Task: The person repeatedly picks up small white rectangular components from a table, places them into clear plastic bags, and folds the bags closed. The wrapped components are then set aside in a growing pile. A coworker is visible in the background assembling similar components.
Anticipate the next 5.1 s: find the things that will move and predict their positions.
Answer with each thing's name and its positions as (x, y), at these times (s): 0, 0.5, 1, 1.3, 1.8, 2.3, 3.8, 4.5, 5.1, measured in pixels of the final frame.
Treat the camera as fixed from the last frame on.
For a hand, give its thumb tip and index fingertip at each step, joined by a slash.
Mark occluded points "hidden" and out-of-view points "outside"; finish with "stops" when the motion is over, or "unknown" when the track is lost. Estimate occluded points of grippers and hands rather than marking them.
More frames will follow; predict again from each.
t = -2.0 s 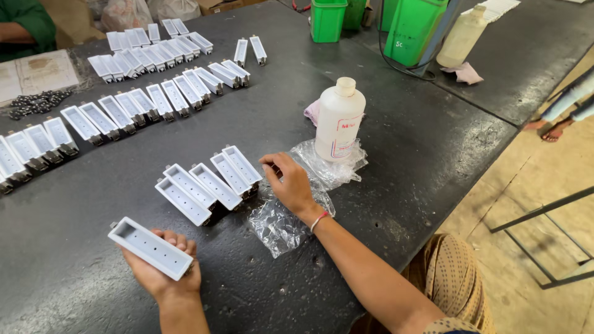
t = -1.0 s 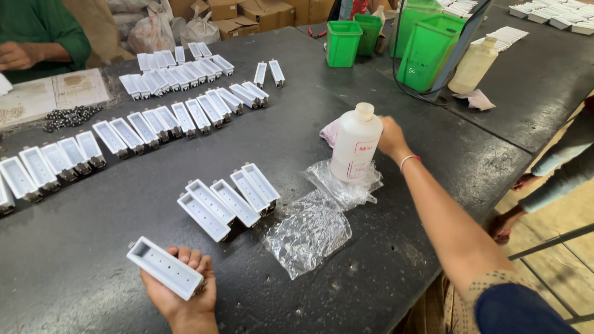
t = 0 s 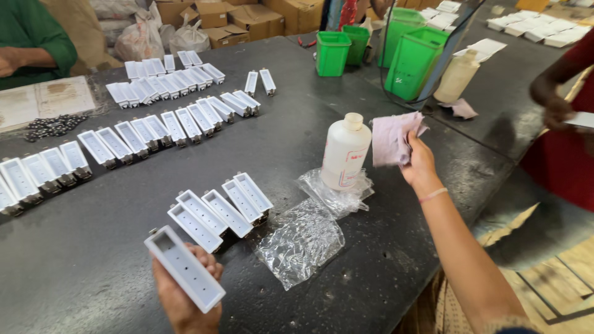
white rectangular component: (184, 268) (282, 270) (245, 271) (250, 269) (250, 274) (251, 271) (234, 263) (214, 263) (192, 270)
pink cloth: (395, 139) (318, 222) (290, 229) (297, 243) (291, 266) (305, 258) (400, 158) (321, 154) (321, 154)
clear plastic bag: (300, 243) (300, 243) (300, 243) (300, 243) (300, 243) (300, 243) (300, 243) (300, 243) (303, 255)
left hand: (149, 253)/(191, 250) (261, 234)/(286, 241) (226, 238)/(260, 244) (230, 237)/(262, 240) (233, 241)/(268, 242) (236, 239)/(272, 241) (219, 241)/(245, 234) (189, 245)/(220, 232) (158, 255)/(192, 248)
right hand: (410, 121)/(400, 119) (334, 209)/(316, 205) (307, 220)/(293, 222) (323, 216)/(321, 203) (289, 231)/(271, 231) (294, 247)/(289, 229) (405, 145)/(409, 133) (395, 133)/(389, 134) (336, 229)/(339, 222)

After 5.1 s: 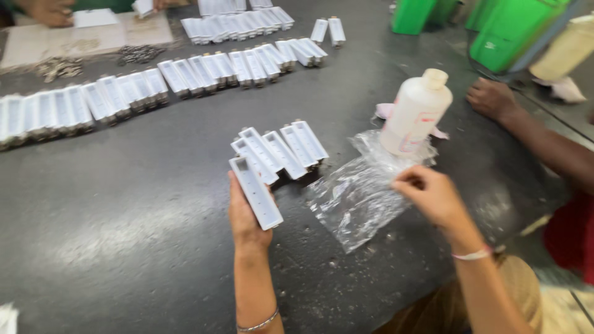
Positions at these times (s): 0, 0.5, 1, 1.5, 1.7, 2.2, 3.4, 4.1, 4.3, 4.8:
white rectangular component: (255, 193) (219, 197) (283, 201) (250, 192) (239, 192) (290, 160) (324, 150) (279, 173) (270, 184) (288, 165)
clear plastic bag: (357, 202) (279, 111) (301, 112) (196, 153) (196, 153) (196, 153) (281, 144) (197, 181) (214, 168) (237, 147)
left hand: (229, 173)/(257, 173) (185, 175)/(209, 156) (267, 169)/(282, 160) (217, 173)/(247, 160) (203, 177)/(233, 162) (230, 175)/(229, 161) (289, 178)/(282, 173) (226, 175)/(222, 167) (239, 174)/(236, 167) (281, 172)/(281, 162)
right hand: (394, 186)/(397, 181) (319, 138)/(325, 141) (321, 155)/(329, 160) (294, 171)/(290, 170) (262, 214)/(269, 193) (303, 174)/(286, 165) (304, 168)/(310, 153) (290, 187)/(283, 160) (285, 190)/(278, 179) (307, 166)/(291, 163)

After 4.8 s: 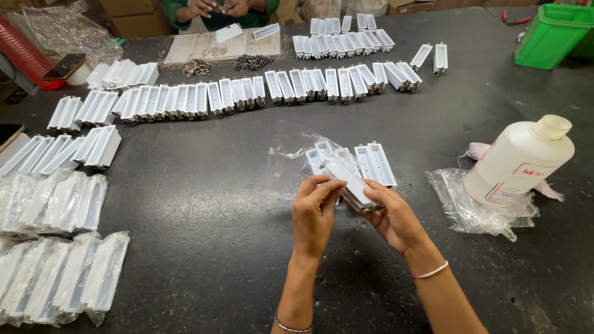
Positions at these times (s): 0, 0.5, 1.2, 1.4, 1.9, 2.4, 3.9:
white rectangular component: (351, 184) (351, 179) (355, 170) (338, 185) (345, 181) (304, 182) (368, 230)
clear plastic bag: (304, 160) (309, 158) (360, 168) (343, 178) (348, 180) (315, 180) (378, 230)
left hand: (341, 189)/(344, 180) (342, 191)/(345, 183) (369, 197)/(369, 187) (303, 175)/(291, 169) (328, 184)/(341, 178) (310, 183)/(311, 177) (347, 250)/(365, 210)
right hand: (370, 190)/(355, 183) (371, 190)/(355, 183) (366, 194)/(356, 179) (352, 198)/(343, 187) (357, 192)/(354, 190) (366, 187)/(366, 179) (388, 225)/(373, 206)

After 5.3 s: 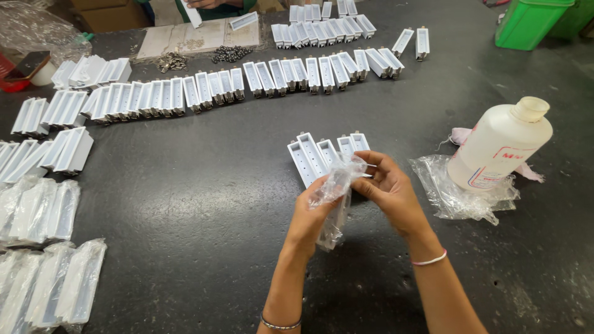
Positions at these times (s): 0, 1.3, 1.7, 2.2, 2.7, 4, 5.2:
white rectangular component: (334, 199) (336, 212) (339, 215) (347, 215) (347, 217) (326, 221) (331, 224)
clear plastic bag: (336, 197) (338, 212) (342, 213) (349, 212) (350, 215) (328, 218) (337, 224)
left hand: (341, 191)/(339, 177) (350, 217)/(339, 180) (358, 225)/(345, 181) (366, 228)/(355, 187) (368, 227)/(360, 190) (346, 237)/(342, 195) (352, 245)/(347, 197)
right hand: (355, 183)/(355, 157) (352, 200)/(351, 183) (352, 215)/(357, 198) (367, 202)/(362, 199) (358, 199)/(366, 192) (350, 210)/(351, 196) (340, 203)/(329, 194)

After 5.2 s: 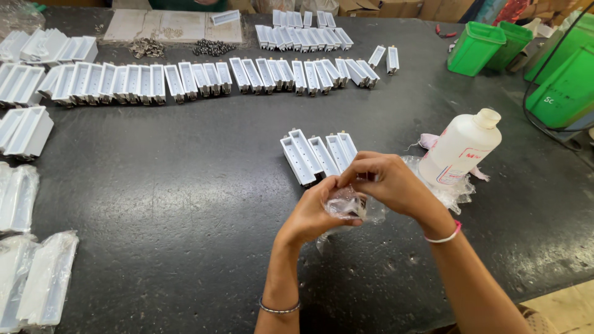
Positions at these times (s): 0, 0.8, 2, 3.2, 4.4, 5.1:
white rectangular component: (342, 206) (330, 202) (338, 211) (353, 210) (344, 207) (357, 209)
clear plastic bag: (347, 206) (335, 198) (339, 207) (357, 206) (349, 206) (360, 206)
left hand: (361, 224)/(353, 183) (351, 212)/(342, 184) (354, 209)/(354, 199) (369, 222)/(364, 179) (358, 198)/(354, 190) (362, 201)/(364, 190)
right hand: (352, 186)/(342, 177) (368, 206)/(362, 192) (356, 211)/(358, 182) (372, 198)/(367, 186) (359, 204)/(359, 188) (366, 196)/(374, 186)

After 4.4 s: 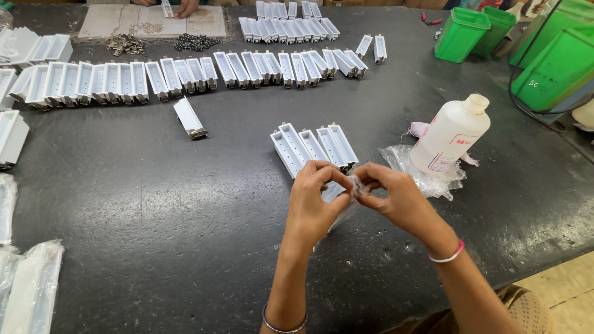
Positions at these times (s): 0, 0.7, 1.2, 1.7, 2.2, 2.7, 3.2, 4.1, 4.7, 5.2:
white rectangular component: (338, 199) (351, 201) (343, 201) (344, 202) (339, 203) (340, 204) (343, 202) (342, 204) (343, 199) (236, 174)
clear plastic bag: (343, 199) (354, 199) (345, 199) (345, 200) (340, 203) (341, 203) (345, 203) (342, 204) (343, 199) (236, 173)
left hand: (351, 190)/(348, 182) (356, 193)/(357, 182) (357, 193)/(346, 177) (346, 189)/(346, 184) (337, 189)/(341, 185) (341, 194)/(346, 191) (347, 196)/(350, 194) (337, 189)/(337, 187) (363, 223)/(353, 179) (260, 190)/(221, 173)
right hand: (353, 196)/(352, 180) (360, 188)/(367, 177) (353, 194)/(358, 182) (355, 192)/(356, 184) (362, 197)/(354, 194) (357, 197)/(361, 183) (359, 200)/(349, 181) (356, 213)/(353, 197) (364, 217)/(360, 198) (371, 177)/(372, 173)

